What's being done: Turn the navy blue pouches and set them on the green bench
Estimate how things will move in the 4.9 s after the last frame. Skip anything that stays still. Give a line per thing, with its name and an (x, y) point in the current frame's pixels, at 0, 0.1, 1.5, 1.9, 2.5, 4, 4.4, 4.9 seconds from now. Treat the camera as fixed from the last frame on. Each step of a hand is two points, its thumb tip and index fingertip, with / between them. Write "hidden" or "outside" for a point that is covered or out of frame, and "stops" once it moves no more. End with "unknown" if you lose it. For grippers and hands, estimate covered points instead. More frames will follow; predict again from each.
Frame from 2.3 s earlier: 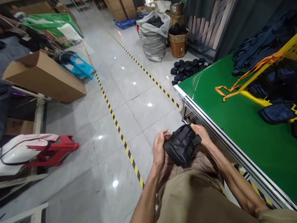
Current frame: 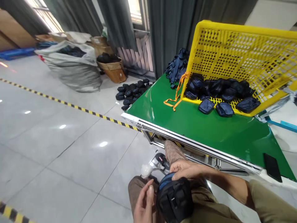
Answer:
navy and black pouch: (175, 198) (176, 197) (175, 179) (144, 76) hidden hidden hidden hidden
navy and black pouch: (206, 107) (206, 107) (206, 107) (206, 107) (205, 109) (174, 167) (175, 168) (173, 165)
left hand: (153, 187)/(154, 182) (158, 188)/(159, 189) (160, 175)/(164, 168) (166, 184)/(165, 178) (170, 179)/(172, 178) (185, 175)/(182, 170) (177, 167)/(181, 170) (185, 179)/(185, 172)
right hand: (173, 183)/(171, 177) (175, 186)/(169, 180) (177, 161)/(175, 165) (172, 105)/(173, 96) (204, 116)/(203, 118) (178, 161)/(178, 168) (178, 166)/(177, 169) (181, 154)/(181, 148)

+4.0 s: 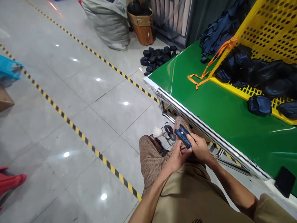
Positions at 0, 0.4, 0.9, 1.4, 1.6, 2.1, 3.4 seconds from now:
navy and black pouch: (183, 137) (183, 138) (182, 135) (149, 138) (148, 137) (152, 129) (155, 139)
left hand: (190, 147)/(188, 143) (185, 138)/(187, 143) (190, 150)/(192, 145) (135, 146)/(135, 142) (131, 139)/(139, 144) (142, 121)/(147, 133) (147, 123)/(150, 134)
right hand: (188, 134)/(185, 140) (186, 138)/(183, 141) (192, 129)/(193, 125) (150, 147)/(149, 149) (145, 143)/(145, 148) (154, 116)/(158, 125) (162, 132)/(167, 133)

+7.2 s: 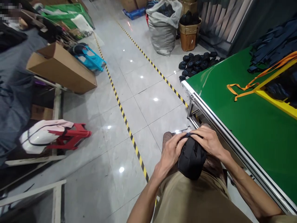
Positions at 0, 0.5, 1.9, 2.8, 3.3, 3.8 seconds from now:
navy and black pouch: (192, 157) (197, 165) (202, 162) (217, 106) hidden hidden
navy and black pouch: outside outside outside outside outside (252, 126)
left hand: (186, 141)/(188, 135) (189, 150)/(191, 156) (199, 149)/(191, 150) unknown
right hand: (192, 135)/(188, 135) (199, 148)/(201, 153) (201, 149)/(207, 149) (234, 106)/(231, 103) outside (271, 134)/(268, 131)

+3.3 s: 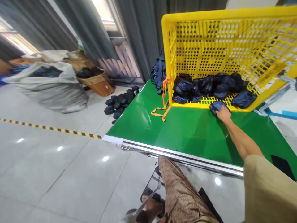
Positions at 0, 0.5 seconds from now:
navy and black pouch: (218, 108) (193, 128)
left hand: (163, 193)/(163, 186) (174, 198)/(178, 200)
right hand: (216, 111)/(220, 109) (199, 135)/(197, 132)

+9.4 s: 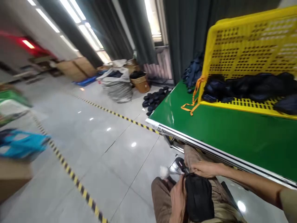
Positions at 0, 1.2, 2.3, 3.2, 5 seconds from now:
navy blue pouch: (286, 106) (286, 106) (257, 107) (218, 116) hidden
yellow plastic crate: (253, 62) (253, 62) (253, 62) (259, 61) (281, 55)
heap of navy pouches: (246, 87) (246, 87) (246, 87) (246, 87) (246, 101)
left hand: (182, 181)/(184, 175) (207, 161)/(205, 157) (212, 133)/(213, 131) (212, 132)/(213, 130) unknown
right hand: (196, 172)/(196, 174) (210, 124)/(206, 121) (261, 112)/(264, 110) outside outside

